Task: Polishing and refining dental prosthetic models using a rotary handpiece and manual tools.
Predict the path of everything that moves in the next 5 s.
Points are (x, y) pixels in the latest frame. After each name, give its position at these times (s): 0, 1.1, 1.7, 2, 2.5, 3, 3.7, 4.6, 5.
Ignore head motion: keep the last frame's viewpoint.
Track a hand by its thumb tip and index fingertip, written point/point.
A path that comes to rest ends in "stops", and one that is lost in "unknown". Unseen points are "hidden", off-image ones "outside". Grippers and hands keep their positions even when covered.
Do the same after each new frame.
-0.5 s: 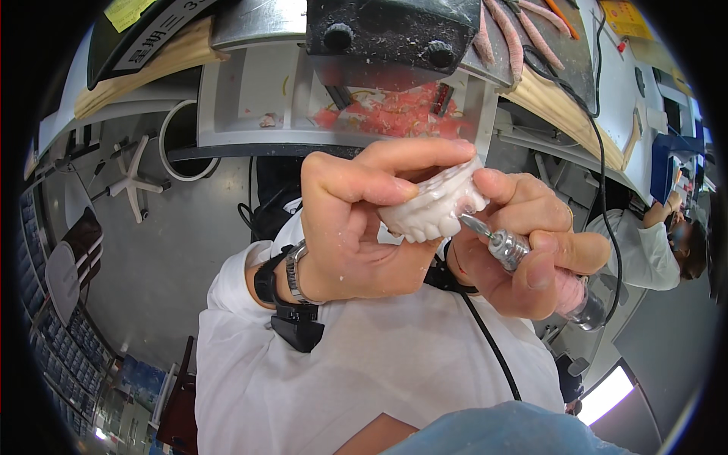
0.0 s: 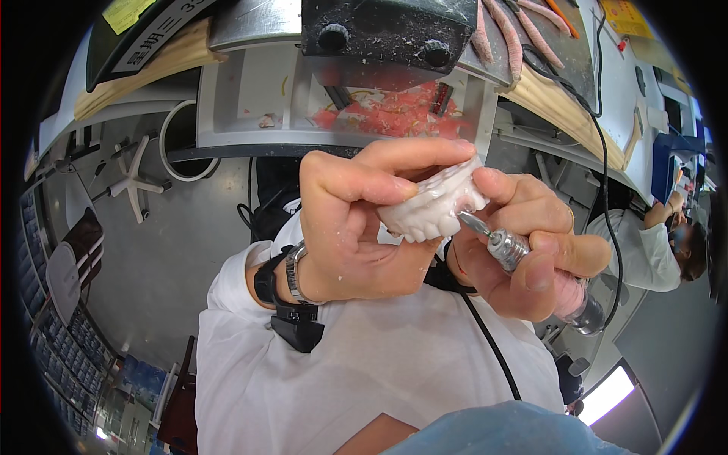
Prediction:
white plaster dental model with a tooth gap: (435, 202) (432, 200) (436, 199) (436, 189) (434, 193) (438, 193) (411, 155) (355, 39) outside
rotary handpiece with pink grip: (548, 282) (550, 281) (550, 287) (541, 286) (537, 290) (543, 284) (501, 286) (626, 228) (561, 119)
left hand: (452, 217)/(397, 183) (446, 213)/(396, 183) (456, 205)/(398, 181) (456, 207)/(391, 183) (447, 198)/(384, 202) (454, 200)/(388, 205) (418, 160)/(375, 135) (403, 63)/(314, 0) (394, 17)/outside
right hand: (553, 254)/(553, 244) (550, 254)/(549, 242) (556, 258)/(553, 245) (536, 268)/(543, 245) (483, 248)/(539, 248) (523, 262)/(541, 248) (445, 337)/(466, 271) (649, 215)/(613, 136) (446, 47)/(534, 9)

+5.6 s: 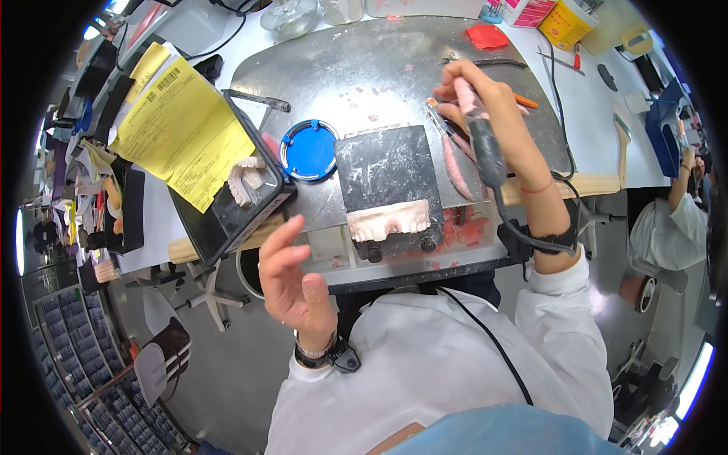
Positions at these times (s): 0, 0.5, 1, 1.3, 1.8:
rotary handpiece with pink grip: (480, 131) (518, 134) (531, 323) (529, 331) (588, 272)
small artificial tooth: (432, 102) (453, 188) (464, 275) (467, 318) (420, 293)
left hand: (316, 276)/(300, 244) (353, 292)/(356, 285) (465, 326)/(473, 315) (459, 323)/(462, 315) (408, 299)/(415, 298)
right hand: (448, 99)/(455, 80) (471, 111)/(488, 85) (470, 327)/(504, 313) (470, 332)/(493, 319) (576, 280)/(610, 233)

